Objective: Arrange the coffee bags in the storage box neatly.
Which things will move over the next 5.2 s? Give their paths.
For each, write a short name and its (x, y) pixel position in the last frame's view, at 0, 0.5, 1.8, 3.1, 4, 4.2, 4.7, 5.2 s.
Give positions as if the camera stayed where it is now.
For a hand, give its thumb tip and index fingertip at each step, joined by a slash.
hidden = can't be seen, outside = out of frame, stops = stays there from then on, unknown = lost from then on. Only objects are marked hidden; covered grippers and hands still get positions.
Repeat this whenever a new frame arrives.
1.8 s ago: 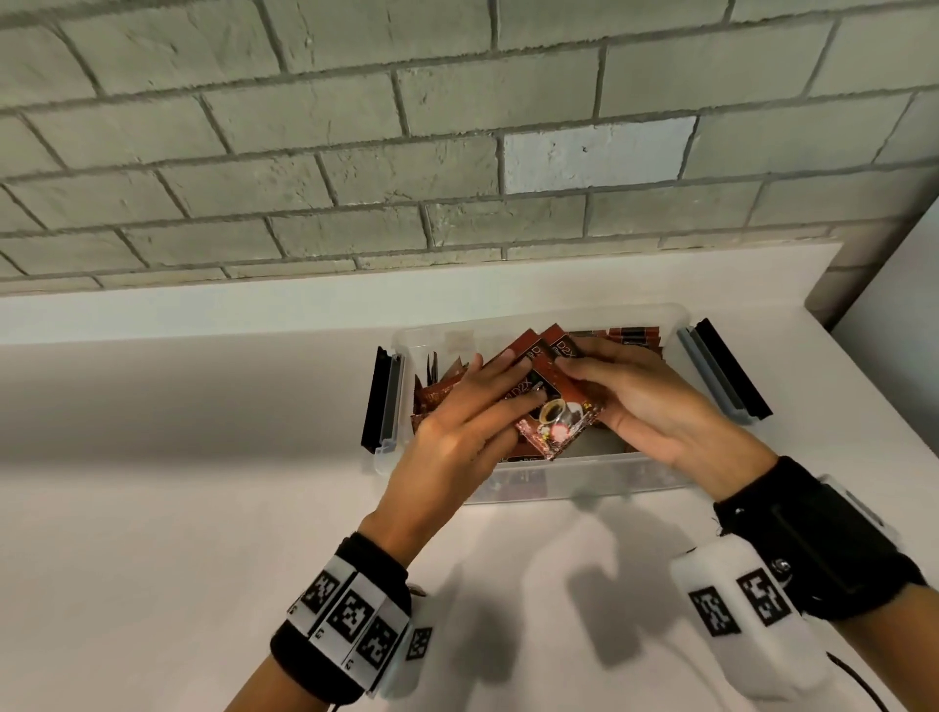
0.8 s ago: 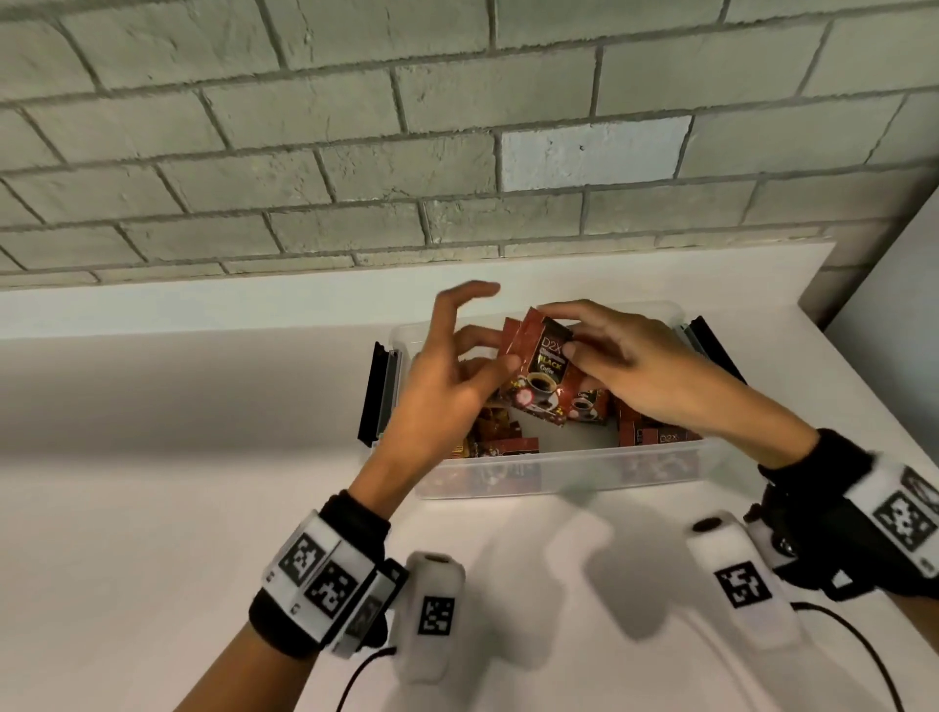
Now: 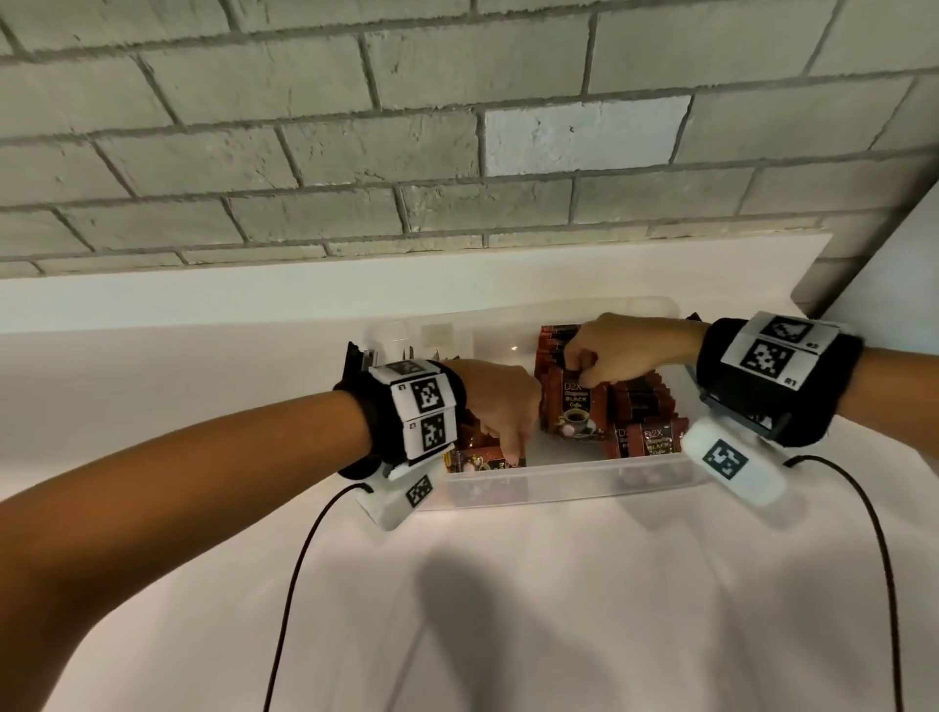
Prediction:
handful of red coffee bags: hidden hidden hidden (447, 363) (462, 352) (483, 354) (510, 374) (515, 394)
left hand: (522, 461)/(518, 447) (533, 407)/(529, 403) (527, 400)/(532, 384) (427, 359)/(439, 335) (473, 345)/(501, 325) (490, 362)/(498, 326) (491, 376)/(503, 350) (516, 402)/(513, 361)
right hand: (578, 380)/(580, 378) (566, 374)/(564, 372) (567, 392)/(564, 359) (470, 331)/(466, 346) (468, 442)/(464, 368) (512, 376)/(549, 309) (569, 371)/(576, 348) (574, 390)/(562, 335)

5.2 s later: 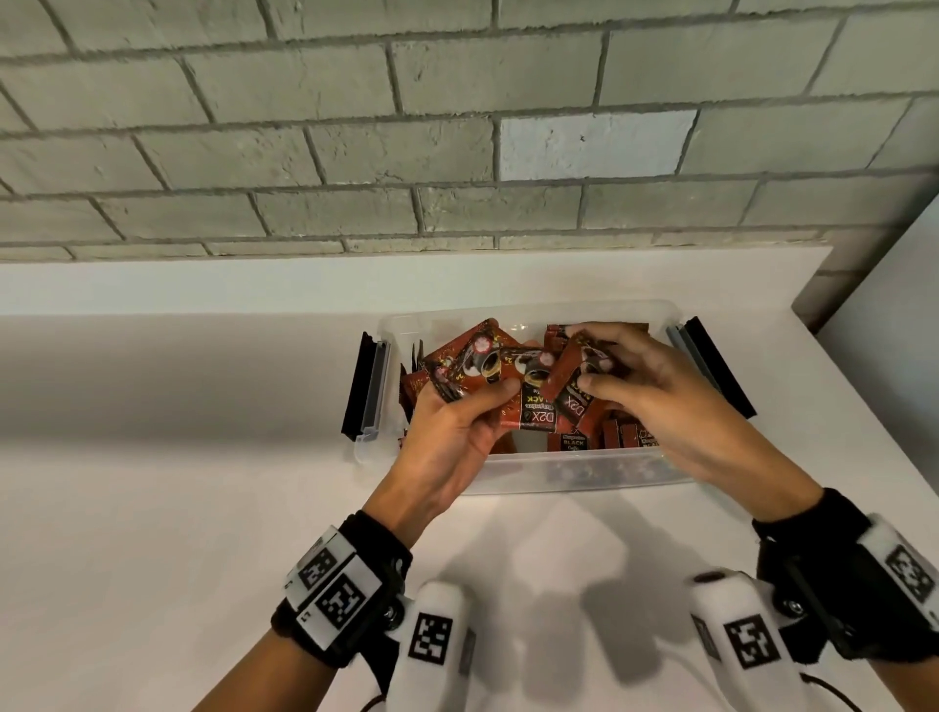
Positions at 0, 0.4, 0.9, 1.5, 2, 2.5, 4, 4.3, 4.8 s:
handful of red coffee bags: (521, 382) (529, 385) (549, 384) (565, 402) (534, 358) (560, 353) (561, 428) (568, 438) (580, 442)
left hand: (521, 388)/(520, 350) (511, 370)/(520, 359) (543, 388)/(544, 374) (546, 365)/(567, 382) (544, 373)/(563, 355) (560, 386)/(570, 352) (541, 453)/(530, 458) (548, 452)/(546, 451) (568, 452)/(569, 434)
right hand: (576, 381)/(567, 329) (580, 405)/(559, 355) (599, 368)/(555, 334) (582, 396)/(542, 340) (544, 350)/(561, 289) (564, 346)/(535, 317) (560, 437)/(543, 406) (575, 418)/(561, 391) (625, 438)/(610, 418)

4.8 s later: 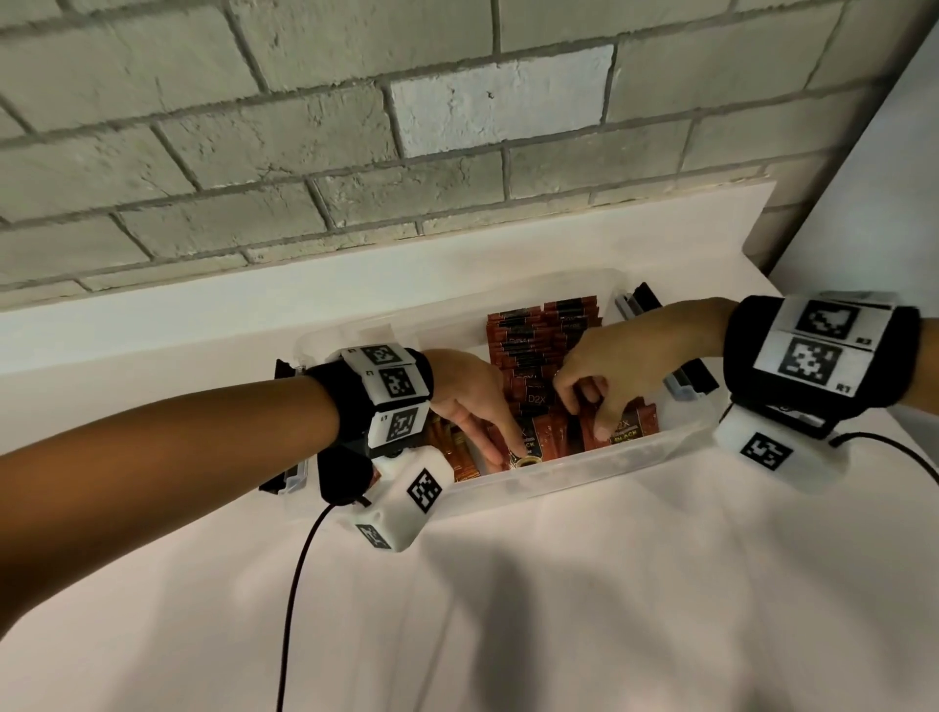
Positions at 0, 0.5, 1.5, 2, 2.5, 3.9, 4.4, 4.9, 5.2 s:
loose bunch of red and yellow coffee bags: (452, 445) (452, 445) (452, 445) (452, 445) (452, 445) (452, 445) (452, 445) (423, 443) (407, 441)
left hand: (527, 457)/(528, 431) (520, 451)/(516, 438) (500, 478)/(533, 471) (499, 479)/(544, 461) (498, 475)/(554, 451) (480, 470)/(562, 436) (463, 465)/(545, 439) (480, 461)/(545, 461) (483, 467)/(561, 454)
right hand: (584, 434)/(567, 411) (537, 383)/(543, 387) (538, 410)/(524, 372) (514, 356)/(453, 375) (569, 390)/(578, 372) (564, 363)/(564, 357) (561, 349)/(561, 347) (566, 379)/(559, 379) (587, 365)/(576, 361)

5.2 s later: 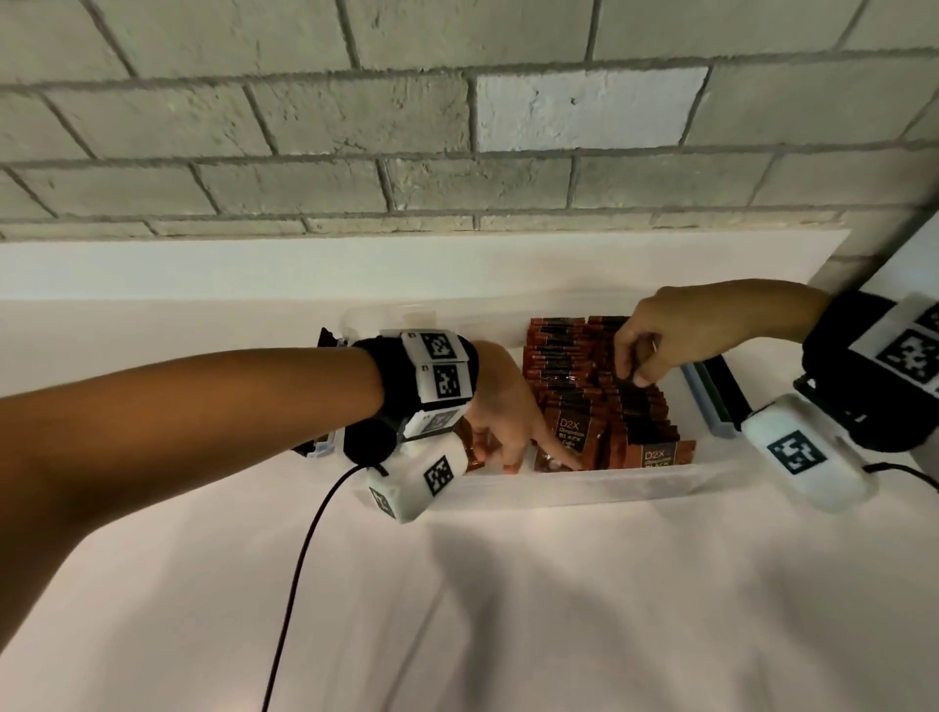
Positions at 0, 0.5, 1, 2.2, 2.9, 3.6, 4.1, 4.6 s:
stack of red coffee bags: hidden hidden hidden (456, 370) (475, 441) (509, 455) (538, 457) (543, 404)
loose bunch of red and yellow coffee bags: (436, 427) (422, 419) (420, 433) (389, 402) stops
left hand: (505, 466)/(584, 468) (403, 418)/(441, 414) (403, 456)/(411, 436) (422, 418)/(419, 405) (485, 424)/(502, 398) (497, 446)/(490, 389) (504, 440)/(516, 390) (525, 388)/(527, 363)
right hand: (626, 384)/(614, 378) (504, 424)/(500, 414) (451, 434)/(462, 424) (500, 427)/(490, 417) (513, 513)/(533, 499) (580, 427)/(562, 393) (558, 431)/(516, 383) (547, 373)/(551, 359)

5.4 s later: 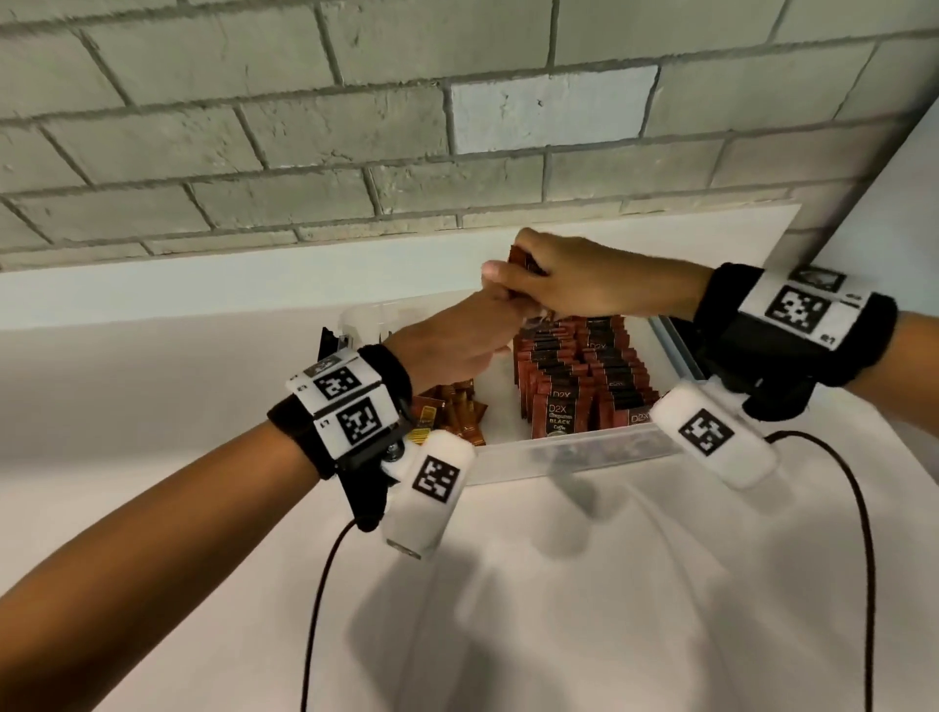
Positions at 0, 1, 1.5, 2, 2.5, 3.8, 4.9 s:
stack of red coffee bags: (525, 273) (564, 417) hidden hidden hidden hidden hidden
pair of red coffee bags: hidden hidden hidden hidden hidden (497, 324) (491, 300)
loose bunch of red and yellow coffee bags: (449, 413) (435, 409) (428, 407) (415, 424) (408, 412) (429, 393) (426, 398)
left hand: (542, 309)/(554, 297) (540, 444)/(512, 440) (405, 434)/(441, 408) (410, 440)/(420, 429) (398, 397)/(408, 397) (480, 320)/(488, 312) (469, 362)/(456, 351)
right hand: (483, 273)/(513, 281) (577, 423)/(562, 386) (484, 391)/(493, 375) (445, 424)/(431, 418) (452, 389)/(443, 395) (532, 296)/(512, 300) (487, 294)/(496, 284)

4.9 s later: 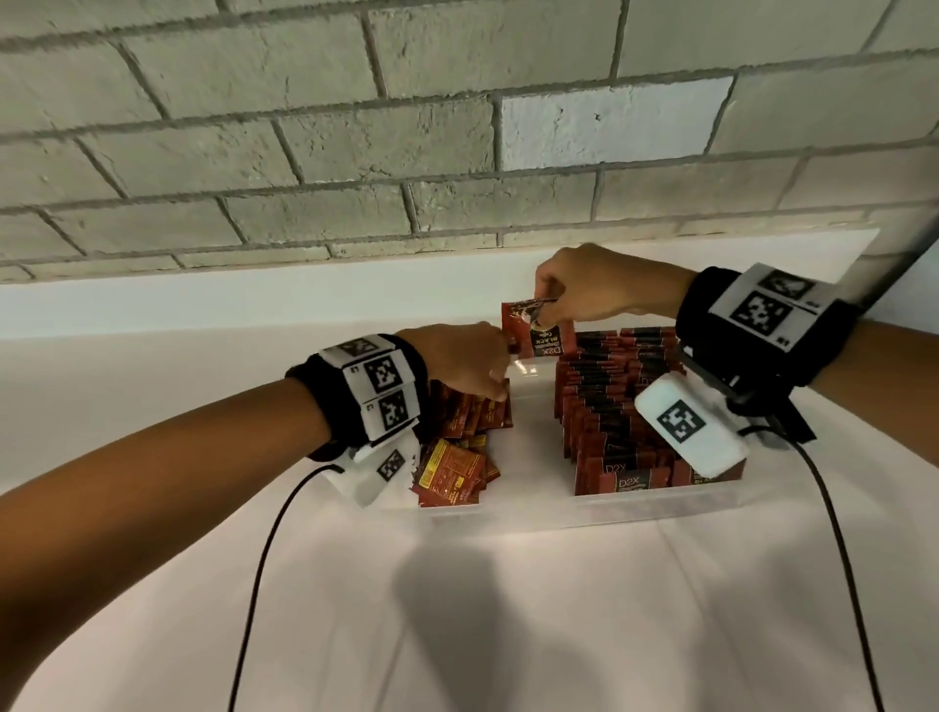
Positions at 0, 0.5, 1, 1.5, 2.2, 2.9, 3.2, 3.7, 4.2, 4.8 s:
pair of red coffee bags: (537, 329) (520, 354) (508, 377) (518, 370) (522, 366) (524, 372) (519, 344) (509, 285) (521, 293) (516, 305)
loose bunch of red and yellow coffee bags: (462, 433) (446, 440) (440, 449) (429, 434) (437, 421) (430, 424) (420, 423) (460, 431) stops
left hand: (510, 395)/(495, 381) (486, 435)/(463, 411) (453, 435)/(453, 418) (452, 444)/(447, 419) (436, 418)/(460, 408) (426, 434)/(458, 413) (446, 436)/(456, 411) (503, 353)/(498, 345) (499, 325)/(486, 308) (495, 282)/(519, 277)
right hand: (533, 323)/(542, 312) (516, 339)/(510, 329) (510, 349)/(505, 346) (523, 336)/(516, 341) (530, 334)/(496, 326) (505, 346)/(491, 344) (504, 357)/(507, 358) (506, 281)/(514, 277) (527, 296)/(532, 275) (544, 284)/(520, 263)

